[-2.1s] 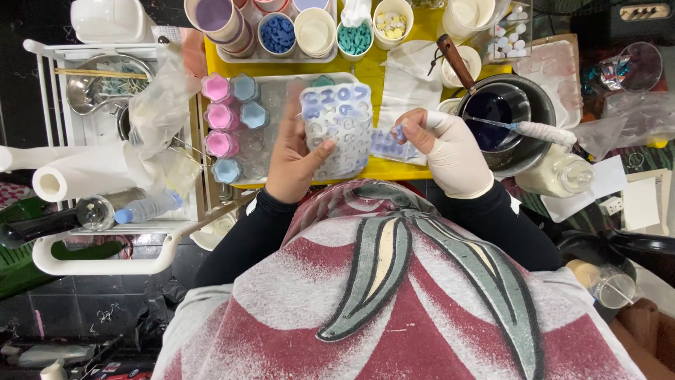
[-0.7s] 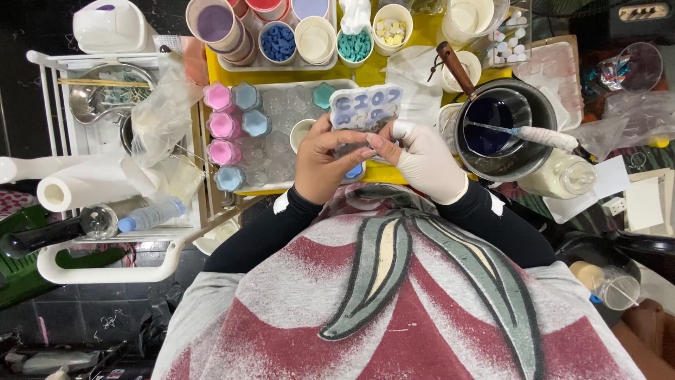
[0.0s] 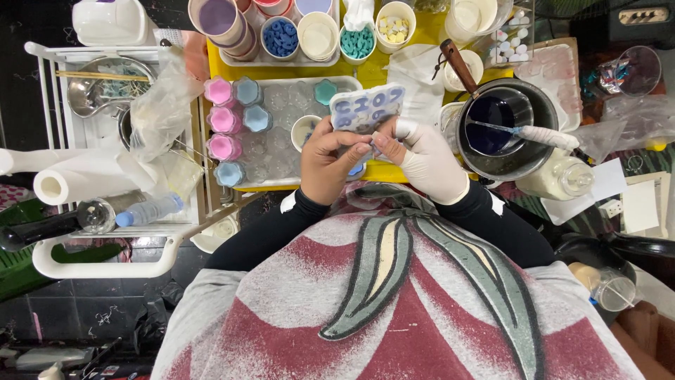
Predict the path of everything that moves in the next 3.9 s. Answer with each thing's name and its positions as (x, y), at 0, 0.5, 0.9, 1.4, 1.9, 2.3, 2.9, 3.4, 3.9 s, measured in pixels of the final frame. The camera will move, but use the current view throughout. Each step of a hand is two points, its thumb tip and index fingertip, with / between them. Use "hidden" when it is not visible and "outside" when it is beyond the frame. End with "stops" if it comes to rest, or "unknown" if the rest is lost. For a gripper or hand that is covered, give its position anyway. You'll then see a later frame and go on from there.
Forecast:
translucent silicone alphabet mold: (366, 114) (321, 113) (236, 122) (274, 132) (383, 145) (409, 146) (372, 125) (368, 123) (375, 121)
left hand: (367, 149)/(367, 139) (307, 124)/(312, 123) (216, 133)/(221, 125) (237, 137)/(262, 127) (332, 120)/(383, 135) (356, 117)/(406, 125) (329, 110)/(368, 102) (330, 109)/(364, 99) (339, 110)/(370, 99)
right hand: (379, 140)/(377, 150) (367, 134)/(370, 143) (310, 131)/(322, 126) (337, 117)/(346, 112) (374, 145)/(384, 123) (411, 143)/(423, 131) (458, 126)/(466, 117) (451, 130)/(462, 117) (456, 128)/(460, 115)

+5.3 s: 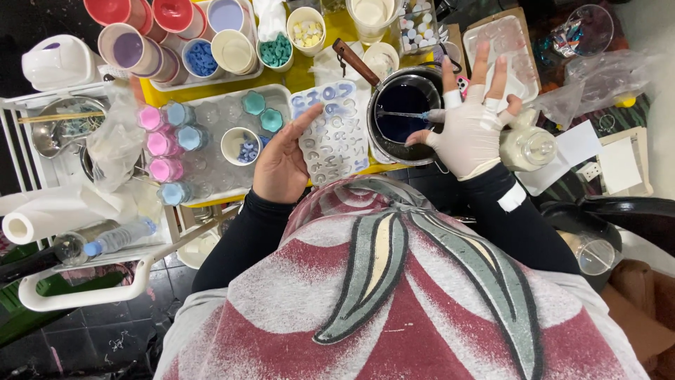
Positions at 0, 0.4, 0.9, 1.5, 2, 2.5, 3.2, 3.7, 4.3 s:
translucent silicone alphabet mold: (331, 131) (329, 131) (332, 134) (351, 143) (357, 145) stops
left hand: (287, 126)/(318, 109) (286, 126)/(315, 108) (288, 128)/(312, 102) (351, 164)/(346, 125) (362, 167)/(347, 116) (365, 167)/(324, 96) (366, 169)/(320, 96) (365, 169)/(322, 97) (363, 161)/(324, 94)
right hand: (405, 141)/(448, 60) (420, 141)/(448, 69) (425, 142)/(448, 69) (393, 149)/(404, 110) (367, 155)/(373, 122) (369, 155)/(374, 133) (370, 159)/(373, 140) (368, 156)/(373, 144) (413, 128)/(421, 119)

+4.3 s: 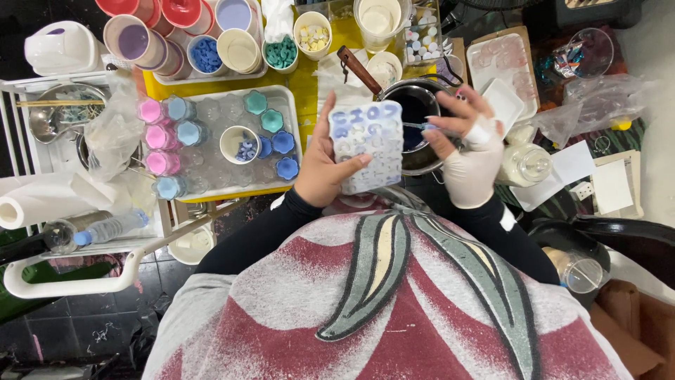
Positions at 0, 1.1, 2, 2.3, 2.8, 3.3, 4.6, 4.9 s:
translucent silicone alphabet mold: (367, 146) (361, 148) (364, 148) (363, 149) (366, 150) (350, 143) (358, 158) (361, 157)
left hand: (369, 163)/(334, 93) (364, 164)/(324, 93) (367, 169)/(328, 94) (366, 167)/(328, 94) (367, 166)/(331, 94) (352, 158)/(310, 89) (360, 170)/(360, 142) (363, 174)/(365, 151)
right hand: (422, 133)/(431, 125) (368, 152)/(376, 126) (369, 151)/(383, 136) (370, 152)/(382, 140) (372, 149)/(389, 140) (405, 141)/(418, 133) (369, 153)/(376, 126) (366, 157)/(375, 127)

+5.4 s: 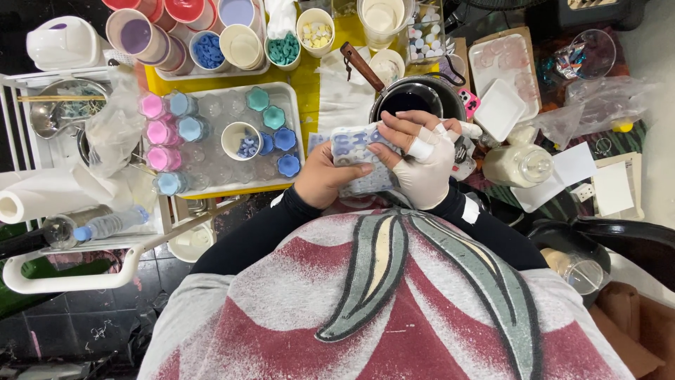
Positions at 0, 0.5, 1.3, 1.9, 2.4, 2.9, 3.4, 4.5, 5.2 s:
translucent silicone alphabet mold: (363, 154) (364, 160) (341, 153) (194, 167) (193, 167) (251, 158) (252, 163) (346, 166) (339, 154)
small blue wax letter: hidden hidden (380, 156) (266, 147) hidden hidden hidden hidden hidden
left hand: (366, 169)/(372, 147) (369, 171)/(372, 148) (344, 163)/(345, 139) (200, 173)/(174, 149) (201, 174)/(177, 149) (259, 165)/(247, 133) (262, 175)/(256, 145) (344, 177)/(346, 142) (339, 160)/(338, 128)
right hand: (371, 149)/(380, 127) (370, 155)/(379, 132) (382, 156)/(384, 157) (266, 153)/(271, 145) (254, 145)/(250, 137) (261, 142)/(256, 115) (262, 159)/(267, 131) (383, 144)/(384, 140) (416, 136)/(425, 125)

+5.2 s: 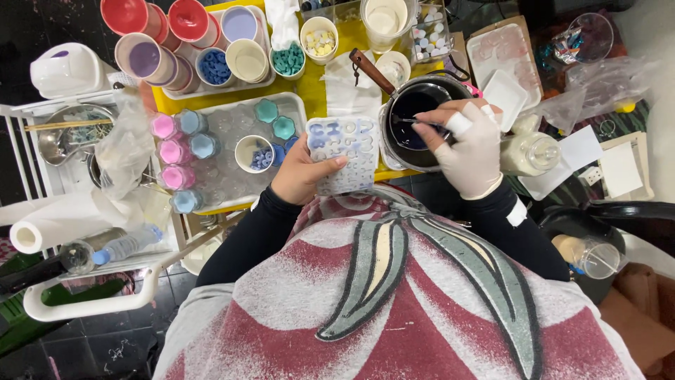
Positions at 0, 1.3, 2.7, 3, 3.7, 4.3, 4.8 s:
translucent silicone alphabet mold: (342, 154) (368, 148) (370, 144) (358, 145) (343, 146) (363, 152) (368, 151)
small blue wax letter: hidden hidden (395, 122) (417, 120) hidden hidden hidden
left hand: (342, 161)/(338, 129) (369, 156)/(361, 124) (372, 156)/(366, 123) (362, 151)/(354, 121) (346, 150)/(339, 122) (364, 159)/(357, 127) (372, 162)/(370, 134)
right hand: (415, 130)/(423, 118) (387, 133)/(391, 118) (390, 131)/(404, 124) (411, 128)/(424, 121) (400, 134)/(410, 124) (375, 145)/(375, 118) (368, 147)/(371, 118)

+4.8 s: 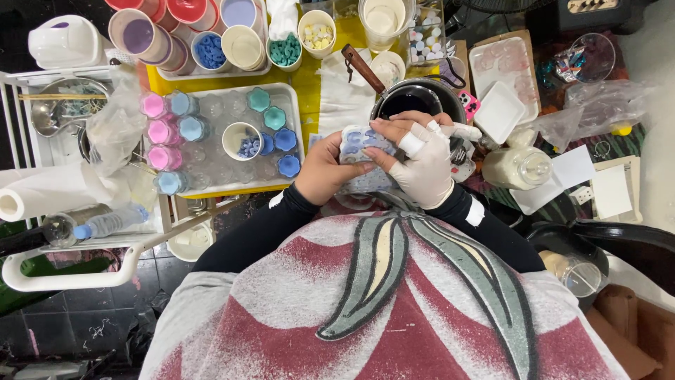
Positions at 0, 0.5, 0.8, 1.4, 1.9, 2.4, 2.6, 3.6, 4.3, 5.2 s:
translucent silicone alphabet mold: (367, 157) (371, 160) (372, 160) (378, 157) (349, 152) (369, 156) (370, 157) (374, 157) (373, 158) (342, 149)
left hand: (370, 167)/(371, 140) (376, 170)/(375, 145) (379, 173)/(378, 150) (379, 169)/(378, 140) (349, 158)/(348, 127) (372, 167)/(372, 132) (373, 170)/(374, 137) (378, 173)/(382, 145) (379, 172)/(381, 144) (341, 155)/(338, 122)
right hand: (368, 153)/(374, 125) (369, 158)/(376, 132) (373, 157)/(377, 135) (395, 130)/(395, 123) (406, 145)/(414, 132) (379, 148)/(384, 125) (372, 151)/(379, 127) (386, 154)/(385, 134) (388, 147)/(387, 133) (406, 141)/(410, 135)

